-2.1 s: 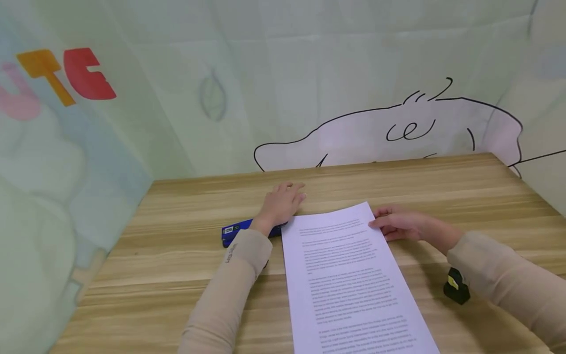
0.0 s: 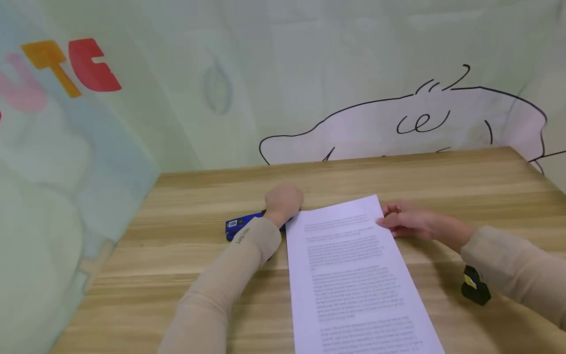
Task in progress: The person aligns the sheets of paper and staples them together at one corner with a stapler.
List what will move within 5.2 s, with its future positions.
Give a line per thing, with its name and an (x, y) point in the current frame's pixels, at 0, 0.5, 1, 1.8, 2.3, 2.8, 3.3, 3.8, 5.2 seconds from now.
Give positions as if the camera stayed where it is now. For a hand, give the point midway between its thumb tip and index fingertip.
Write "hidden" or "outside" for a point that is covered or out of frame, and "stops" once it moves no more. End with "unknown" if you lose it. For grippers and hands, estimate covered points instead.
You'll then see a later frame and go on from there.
blue and black stapler: (256, 221) (257, 220) (256, 221) (257, 221) (257, 221) (262, 220) (258, 224) (257, 225) (232, 226)
left hand: (285, 199) (284, 200) (287, 202) (285, 201) (284, 195) (279, 179) (266, 213) (260, 208) (238, 187)

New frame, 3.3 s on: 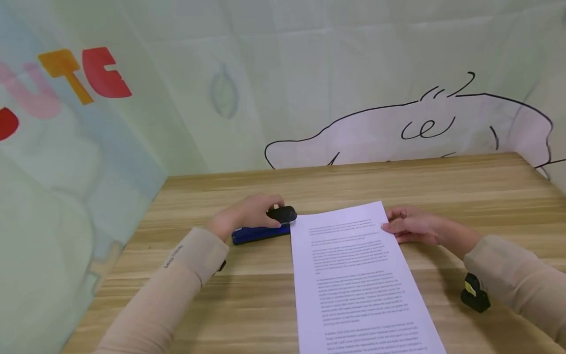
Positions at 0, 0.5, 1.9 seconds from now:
blue and black stapler: (264, 227) (263, 228) (238, 229)
left hand: (272, 217) (266, 211) (245, 190)

